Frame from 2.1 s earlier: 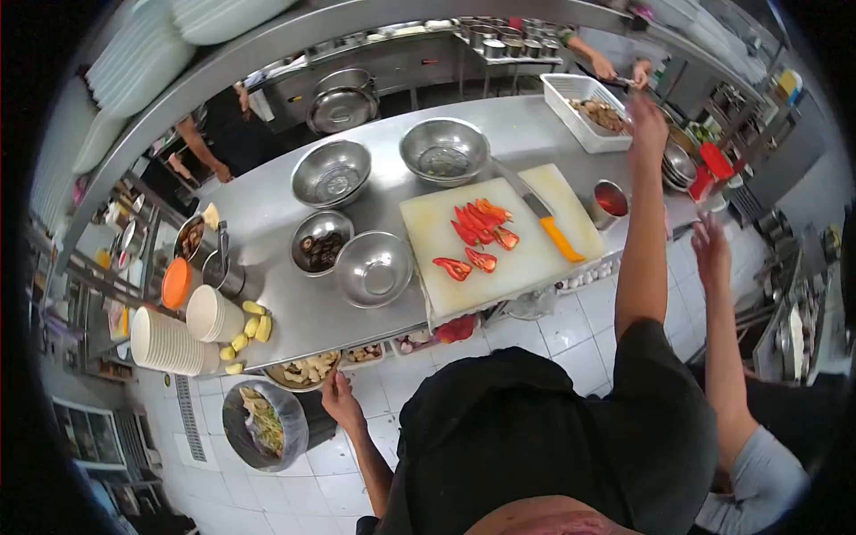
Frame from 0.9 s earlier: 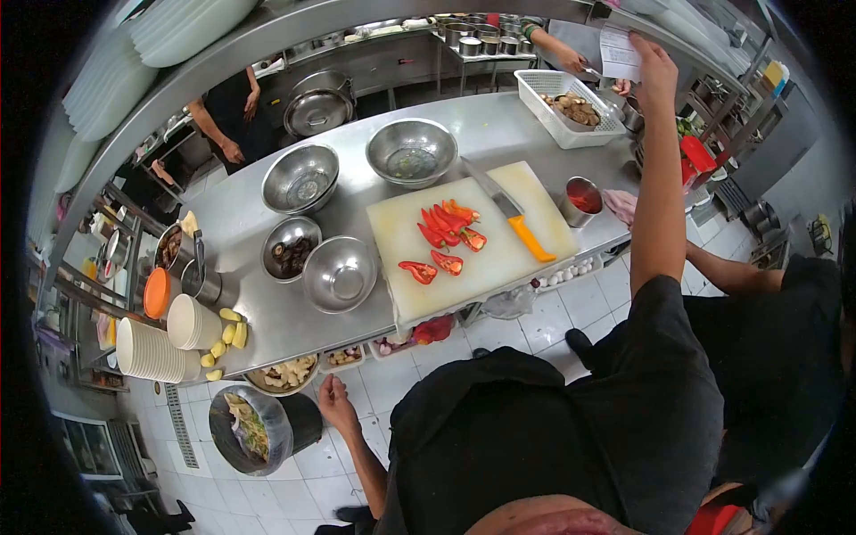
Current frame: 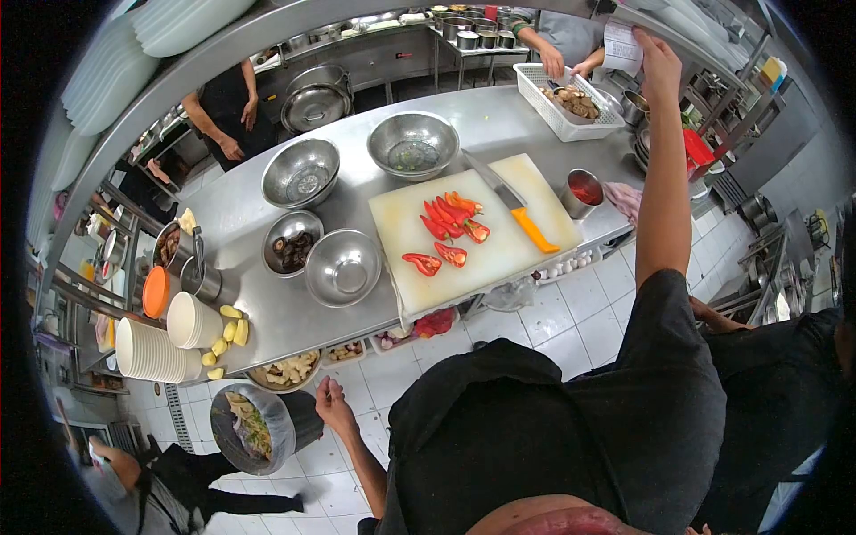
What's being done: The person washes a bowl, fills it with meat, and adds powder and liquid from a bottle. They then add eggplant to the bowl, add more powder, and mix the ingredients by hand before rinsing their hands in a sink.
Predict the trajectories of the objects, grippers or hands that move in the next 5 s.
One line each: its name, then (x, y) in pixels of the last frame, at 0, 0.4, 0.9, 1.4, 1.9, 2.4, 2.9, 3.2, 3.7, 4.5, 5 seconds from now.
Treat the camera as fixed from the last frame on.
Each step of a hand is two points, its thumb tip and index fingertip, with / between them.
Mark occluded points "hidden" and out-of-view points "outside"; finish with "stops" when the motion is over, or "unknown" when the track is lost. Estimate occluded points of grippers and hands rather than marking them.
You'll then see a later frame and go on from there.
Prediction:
stainless steel mixing bowl: (646, 147) (646, 147) (646, 147) (646, 147) (646, 147) (646, 147) (631, 146) (647, 129) (700, 163) (735, 191) (779, 211)
left hand: (332, 382)/(328, 377) (335, 387)/(332, 381) (416, 307)/(404, 299) (535, 236)/(525, 227) (664, 176)/(660, 171) (648, 144)/(640, 136) (629, 129)/(625, 123) (648, 119)/(644, 118) (708, 195)/(706, 195) (736, 187)/(736, 187) (780, 205)/(779, 202)
right hand: (637, 31)/(635, 35) (645, 41)/(639, 44) (708, 128)/(702, 130) (665, 161)/(661, 161) (742, 192)/(738, 192) (774, 211)/(771, 211) (764, 167)/(762, 166) (772, 172)/(770, 172) (789, 199)/(786, 199) (808, 244)/(808, 250) (805, 279)/(804, 280)

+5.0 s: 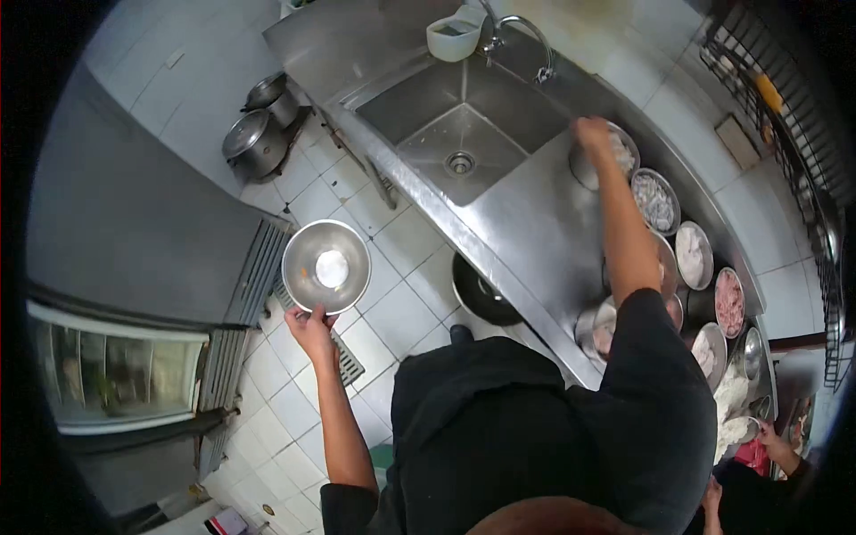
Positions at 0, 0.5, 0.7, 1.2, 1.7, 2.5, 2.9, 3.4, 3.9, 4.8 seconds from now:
stainless steel mixing bowl: (326, 267) (432, 98) (461, 96) (484, 114) (469, 97) (479, 106) (431, 121) (434, 128) (543, 225) (587, 253)
handful of raw meat pieces: hidden hidden hidden hidden hidden hidden hidden (638, 214) (648, 261) (692, 232)
left hand: (319, 304)/(303, 305) (411, 101)/(405, 96) (439, 99)/(438, 100) (460, 101)/(465, 99) (455, 83)/(463, 80) (450, 97)/(457, 100) (416, 125)/(426, 131) (419, 137)/(431, 142) (516, 215)/(522, 199) (560, 245)/(562, 222)
right hand: (575, 123)/(575, 127) (499, 90)/(503, 90) (481, 70)/(479, 68) (481, 86)/(480, 85) (490, 80)/(494, 78) (560, 116)/(565, 118) (529, 67)/(546, 80) (600, 130)/(622, 149) (635, 258)/(646, 246) (676, 250)/(682, 246)

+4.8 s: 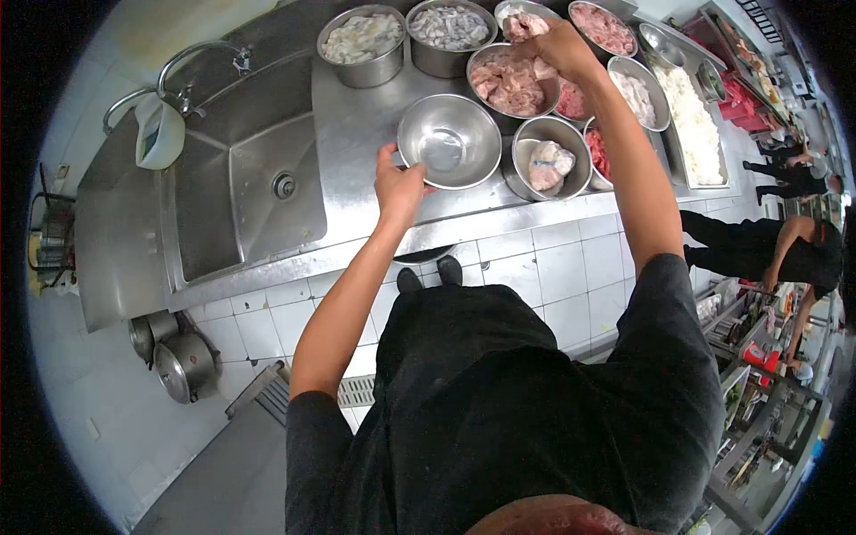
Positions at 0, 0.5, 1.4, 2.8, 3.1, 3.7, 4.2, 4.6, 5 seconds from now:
stainless steel mixing bowl: (449, 140) (434, 141) (463, 174) (662, 432) (730, 382) (779, 353) (767, 371) stops
handful of raw meat pieces: (526, 27) (440, 94) (460, 176) (644, 423) (728, 381) (780, 355) (770, 371) hidden hidden
left hand: (423, 171)/(399, 147) (415, 167)/(397, 150) (439, 226)/(407, 223) (641, 420)/(634, 430) (743, 377)/(738, 387) (781, 337)/(781, 338) (776, 362)/(776, 363) (782, 359)/(779, 360) (783, 358)/(779, 360)
right hand: (522, 51)/(523, 40) (455, 125)/(451, 101) (502, 87)/(495, 75) (601, 429)/(591, 432) (605, 412)/(594, 415) (673, 397)/(665, 400) (703, 389)/(696, 392) (707, 391)/(700, 395) (707, 395)/(700, 399)

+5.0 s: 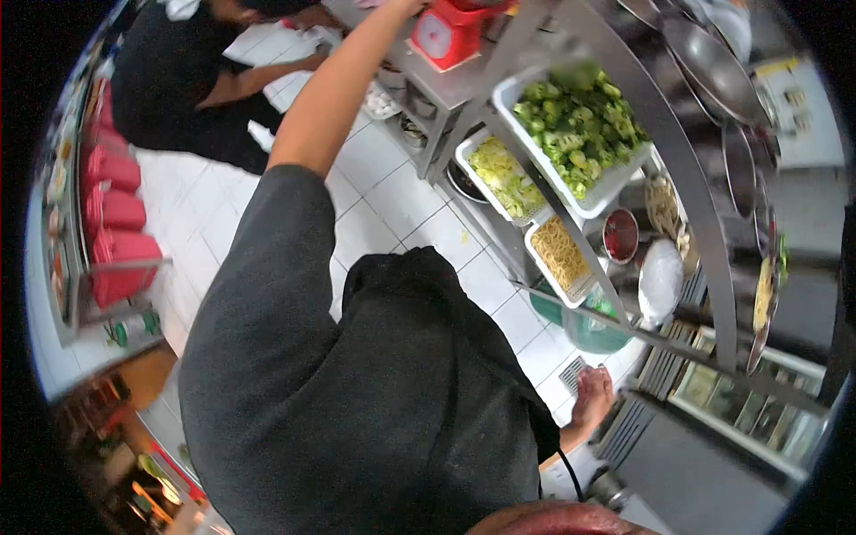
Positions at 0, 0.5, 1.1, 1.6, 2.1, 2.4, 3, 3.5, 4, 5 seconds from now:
stainless steel mixing bowl: (475, 3) hidden hidden hidden hidden outside outside outside outside outside
small raw meat piece: hidden hidden hidden outside outside (600, 524) hidden hidden hidden hidden
left hand: outside (511, 226)/(502, 223) (543, 322)/(534, 311) (553, 351)/(546, 340) (518, 315)/(503, 303) (488, 245)/(477, 245) (331, 214)/(331, 218) (310, 173)/(314, 176) outside outside
right hand: (599, 374)/(600, 368) outside outside outside outside outside/(605, 533) outside outside (689, 279)/(697, 276) (647, 291)/(652, 273)

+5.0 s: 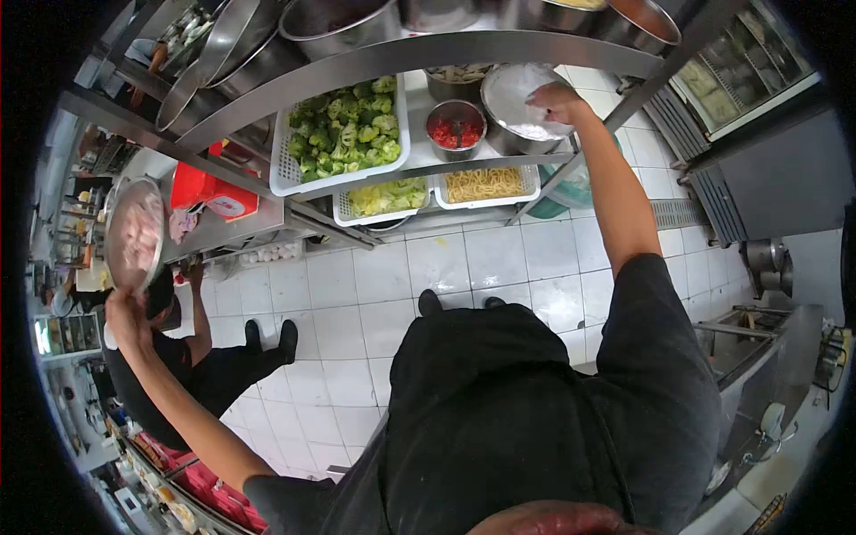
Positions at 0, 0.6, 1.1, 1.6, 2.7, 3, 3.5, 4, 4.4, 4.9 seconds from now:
stainless steel mixing bowl: (136, 235) (525, 231) (642, 224) (650, 223) (573, 213) (600, 231) (634, 229) (617, 232) (613, 247) (618, 223)
handful of raw meat pieces: (140, 233) (517, 230) (640, 228) (650, 228) (568, 215) (587, 219) (594, 223) (600, 227) (597, 241) (620, 230)
left hand: (126, 283)/(129, 279) (487, 247)/(474, 245) (616, 225)/(606, 217) (627, 227)/(619, 221) (541, 225)/(529, 224) (578, 223)/(565, 214) (609, 233)/(601, 225) (596, 231)/(589, 225) (596, 248)/(590, 239) (593, 231)/(581, 224)
right hand: (542, 117)/(527, 102) (560, 131)/(544, 120) (666, 204)/(662, 190) (679, 197)/(677, 184) (574, 132)/(567, 115) (593, 235)/(589, 196) (616, 245)/(609, 219) (612, 234)/(615, 205) (604, 247)/(600, 215) (653, 226)/(649, 215)

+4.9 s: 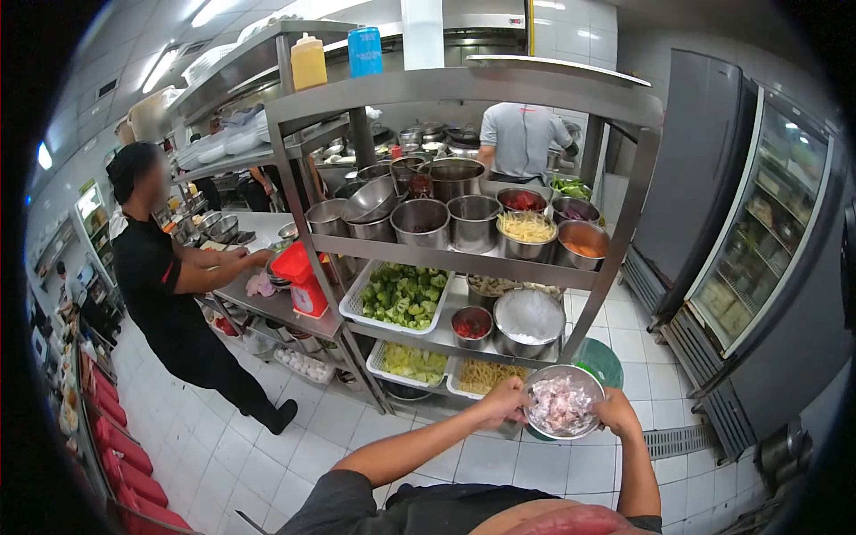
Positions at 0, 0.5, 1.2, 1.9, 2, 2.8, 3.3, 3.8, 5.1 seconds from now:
stainless steel mixing bowl: (563, 403) (576, 410) (591, 426) (577, 398) (576, 398) (577, 400) (576, 401) (575, 401) (647, 436)
translucent squeeze bottle: (423, 33) (415, 24) (416, 46) (567, 398) (570, 396) (573, 393) (575, 392) (577, 391) outside
handful of raw meat pieces: (560, 405) (570, 412) (591, 425) (577, 399) (577, 400) (580, 401) (578, 402) (577, 402) (646, 436)
left hand: (532, 398)/(526, 394) (454, 32)/(386, 15) (467, 17)/(446, 6) (528, 420)/(536, 378) (530, 418)/(538, 377) (528, 409)/(542, 374) (529, 407)/(544, 375) (532, 408)/(547, 373) (458, 9)/outside
right hand: (594, 407)/(594, 400) (604, 428)/(600, 425) (622, 440)/(619, 442) (612, 404)/(609, 398) (611, 404)/(607, 398) (613, 403)/(610, 399) (611, 403)/(607, 399) (609, 402)/(605, 399) (674, 453)/(668, 453)

